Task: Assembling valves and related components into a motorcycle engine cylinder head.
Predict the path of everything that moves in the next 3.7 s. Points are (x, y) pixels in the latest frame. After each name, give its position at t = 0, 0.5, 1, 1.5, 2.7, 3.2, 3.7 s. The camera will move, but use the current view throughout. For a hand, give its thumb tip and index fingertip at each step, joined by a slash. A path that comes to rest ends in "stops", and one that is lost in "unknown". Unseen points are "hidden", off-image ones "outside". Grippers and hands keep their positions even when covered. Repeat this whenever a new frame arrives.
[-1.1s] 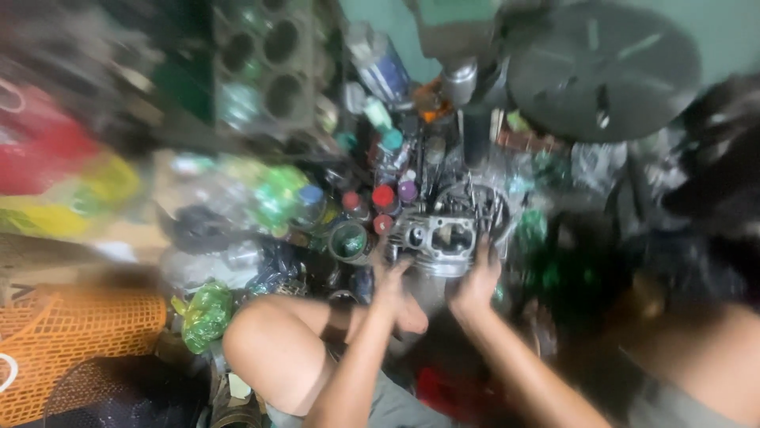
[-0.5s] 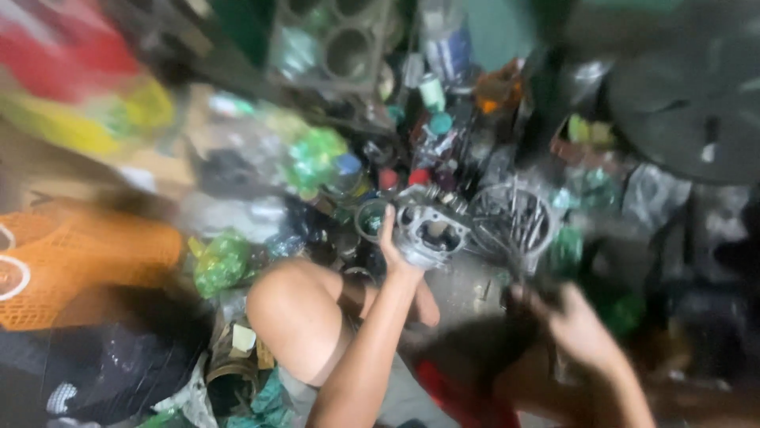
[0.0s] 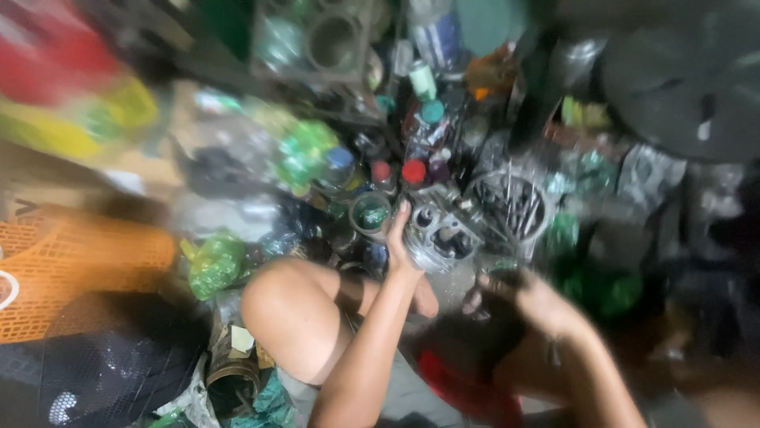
silver motorcycle cylinder head: (437, 235) (445, 237) (444, 237) (439, 235) (444, 231) (475, 306) (463, 307)
left hand: (413, 179)/(402, 191) (429, 178)/(416, 185) (432, 184)/(414, 191) (420, 191)/(415, 194) (420, 193)/(425, 203) (464, 295)/(455, 287) (459, 281)/(449, 284)
right hand: (457, 281)/(465, 296) (464, 273)/(480, 283) (473, 282)/(484, 277) (473, 289)/(481, 291) (507, 296)/(520, 296) (493, 271)/(488, 286) (493, 300)/(500, 293)

